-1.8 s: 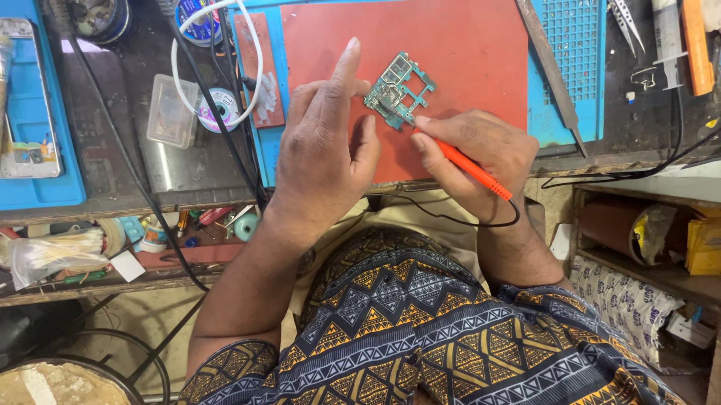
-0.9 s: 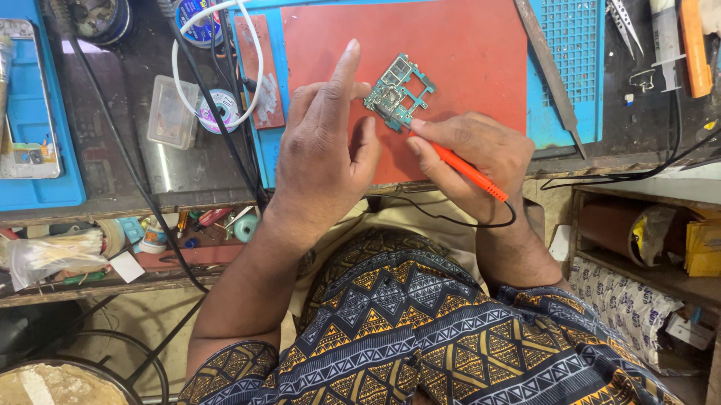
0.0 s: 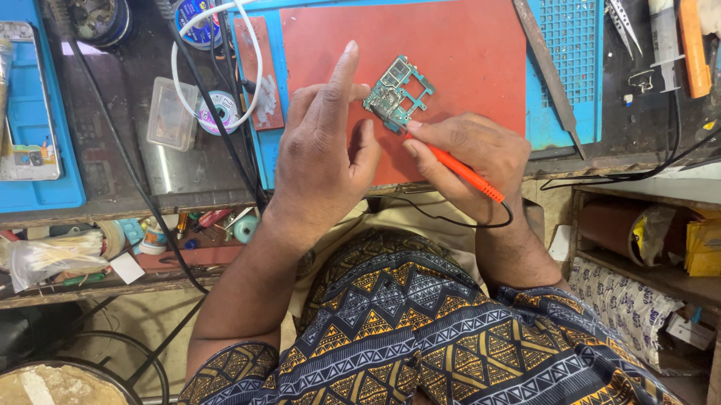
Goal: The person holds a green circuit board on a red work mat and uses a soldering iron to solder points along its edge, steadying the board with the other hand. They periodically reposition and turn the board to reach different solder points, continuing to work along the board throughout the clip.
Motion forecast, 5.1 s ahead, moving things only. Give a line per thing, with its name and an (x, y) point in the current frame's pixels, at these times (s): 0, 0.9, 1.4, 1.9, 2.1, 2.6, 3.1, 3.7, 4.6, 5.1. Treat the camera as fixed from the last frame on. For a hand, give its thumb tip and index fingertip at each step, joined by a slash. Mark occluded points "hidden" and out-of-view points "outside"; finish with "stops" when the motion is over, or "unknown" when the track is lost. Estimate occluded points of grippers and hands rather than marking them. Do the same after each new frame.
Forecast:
green circuit board: (395, 96) (395, 93) (397, 95) (392, 90) (395, 90) (393, 88) (390, 88) (380, 77) (386, 65) (386, 65)
orange-handled soldering iron: (448, 161) (447, 158) (449, 160) (443, 157) (447, 157) (444, 158) (442, 156) (435, 146) (442, 135) (444, 131)
left hand: (365, 126)/(345, 53) (364, 125)/(345, 52) (366, 126)/(347, 54) (362, 121)/(342, 47) (363, 122)/(344, 49) (361, 120)/(342, 46) (358, 119)/(339, 44) (351, 108)/(331, 27) (354, 97)/(336, 11) (358, 98)/(335, 14)
right hand: (411, 141)/(415, 122) (409, 141)/(413, 121) (411, 141)/(415, 119) (407, 136)/(412, 116) (407, 138)/(412, 118) (406, 138)/(410, 118) (404, 138)/(407, 117) (399, 128)/(402, 107) (405, 113)/(410, 93) (408, 109)/(413, 89)

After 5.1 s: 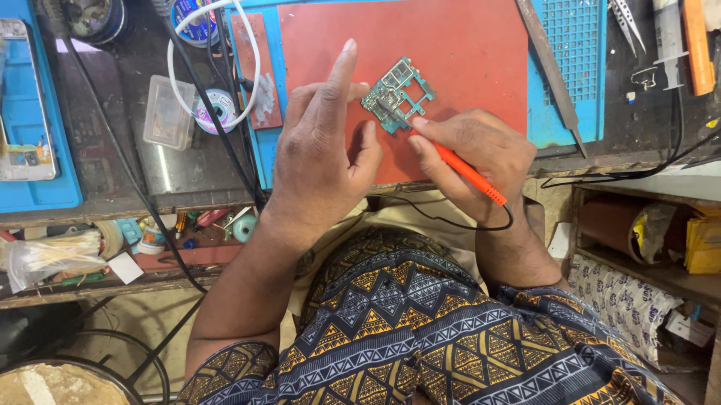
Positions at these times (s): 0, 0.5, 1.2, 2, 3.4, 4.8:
orange-handled soldering iron: (453, 161) (454, 160) (454, 155) (452, 154) (458, 164) (468, 146)
left hand: (367, 126)/(344, 52) (367, 127)/(344, 52) (366, 125)/(345, 50) (369, 123)/(346, 46) (383, 129)/(348, 51) (387, 126)/(352, 44)
right hand: (416, 138)/(422, 120) (417, 139)/(421, 122) (416, 136)/(421, 117) (415, 133)/(421, 111) (424, 137)/(429, 122) (429, 123)/(434, 104)

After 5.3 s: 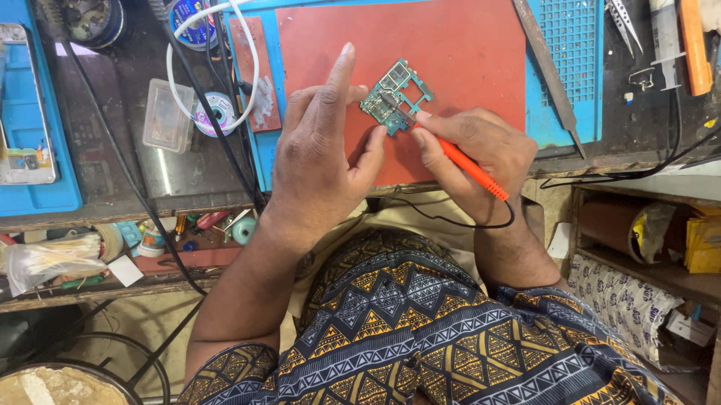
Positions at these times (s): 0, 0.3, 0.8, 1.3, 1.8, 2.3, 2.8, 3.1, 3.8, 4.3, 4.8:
green circuit board: (393, 99) (393, 99) (395, 98) (398, 98) (401, 96) (420, 95) (416, 95) (413, 94) (413, 89) stops
orange-handled soldering iron: (455, 155) (455, 155) (457, 153) (460, 151) (461, 151) (480, 154) (498, 154) (483, 153) (485, 149) (492, 137) (494, 134)
right hand: (420, 129)/(424, 111) (418, 130)/(424, 113) (419, 131)/(424, 111) (421, 129)/(428, 110) (424, 127)/(431, 106) (445, 129)/(452, 110) (456, 138)/(465, 117) (444, 136)/(448, 118) (445, 132)/(449, 113) (450, 120)/(453, 99) (449, 122)/(452, 98)

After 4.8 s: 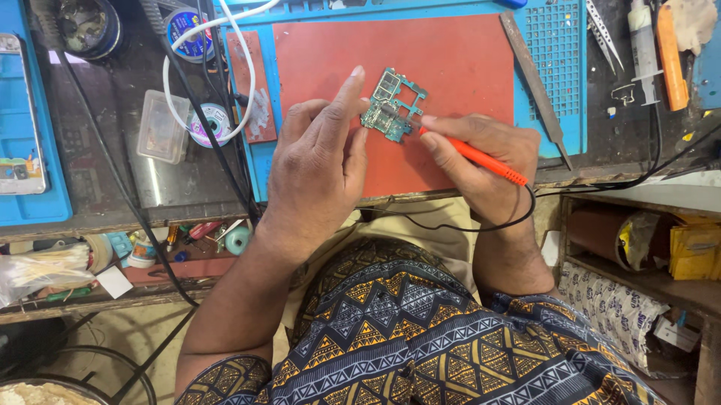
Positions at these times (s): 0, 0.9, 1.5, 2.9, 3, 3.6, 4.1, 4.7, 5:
green circuit board: (392, 107) (428, 79) (472, 101) (413, 91) (413, 89) (393, 99) (414, 98) (420, 105) (415, 107)
orange-handled soldering iron: (466, 151) (526, 143) (555, 166) (489, 162) (497, 152) (473, 162) (493, 159) (498, 164) (486, 172)
left hand: (364, 135)/(358, 69) (404, 132)/(402, 53) (457, 145)/(445, 41) (410, 131)/(390, 51) (409, 128)/(390, 50) (388, 135)/(368, 59) (407, 135)/(394, 44) (413, 141)/(400, 48) (409, 141)/(390, 56)
right hand: (425, 140)/(428, 118) (488, 120)/(487, 107) (521, 146)/(528, 125) (458, 135)/(466, 128) (460, 132)/(467, 122) (440, 138)/(448, 132) (460, 141)/(463, 130) (463, 142)/(469, 130) (452, 151)/(459, 142)

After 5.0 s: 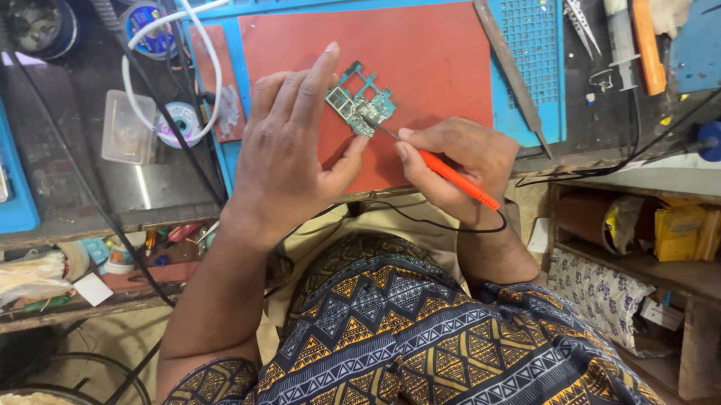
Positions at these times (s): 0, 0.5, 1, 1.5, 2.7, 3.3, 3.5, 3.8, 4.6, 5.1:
orange-handled soldering iron: (437, 166) (437, 167) (439, 161) (437, 161) (424, 168) (426, 168) (428, 166) (420, 172) stops
left hand: (359, 137)/(324, 50) (355, 139)/(322, 54) (355, 141)/(322, 53) (354, 142)/(320, 57) (352, 145)/(321, 58) (351, 145)/(320, 63) stops
right hand: (403, 146)/(409, 137) (406, 141)/(409, 131) (401, 137)/(407, 126) (399, 139)/(403, 126) (389, 143)/(393, 128) (388, 145)/(391, 131) (389, 143)/(393, 128) (383, 149)/(386, 136) (386, 155)/(383, 136) (386, 156)/(384, 138)

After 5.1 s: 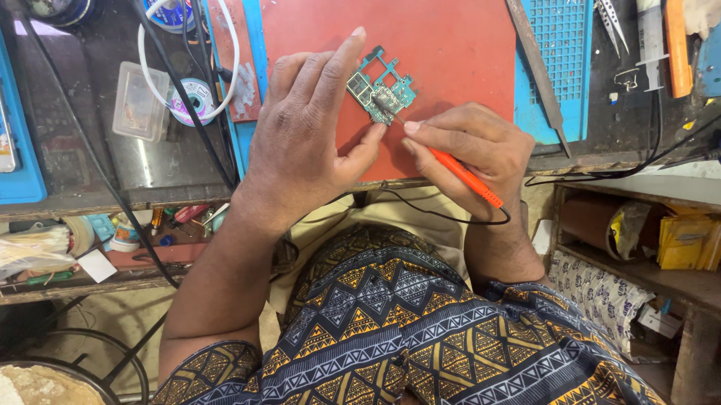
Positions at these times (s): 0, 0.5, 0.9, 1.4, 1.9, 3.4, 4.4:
green circuit board: (380, 88) (379, 87) (379, 86) (380, 86) (381, 84) (395, 85) (394, 95)
orange-handled soldering iron: (447, 161) (445, 159) (447, 160) (449, 156) (455, 149) (465, 158) (482, 151)
left hand: (375, 128)/(351, 37) (375, 126)/(351, 35) (375, 127)/(351, 35) (375, 126)/(351, 36) (375, 125)/(352, 33) (388, 125)/(374, 23) (384, 133)/(379, 24)
right hand: (412, 143)/(414, 123) (411, 144)/(411, 122) (410, 140)/(413, 122) (413, 134)/(416, 117) (415, 130)/(420, 112) (429, 131)/(436, 112) (445, 124)/(451, 112)

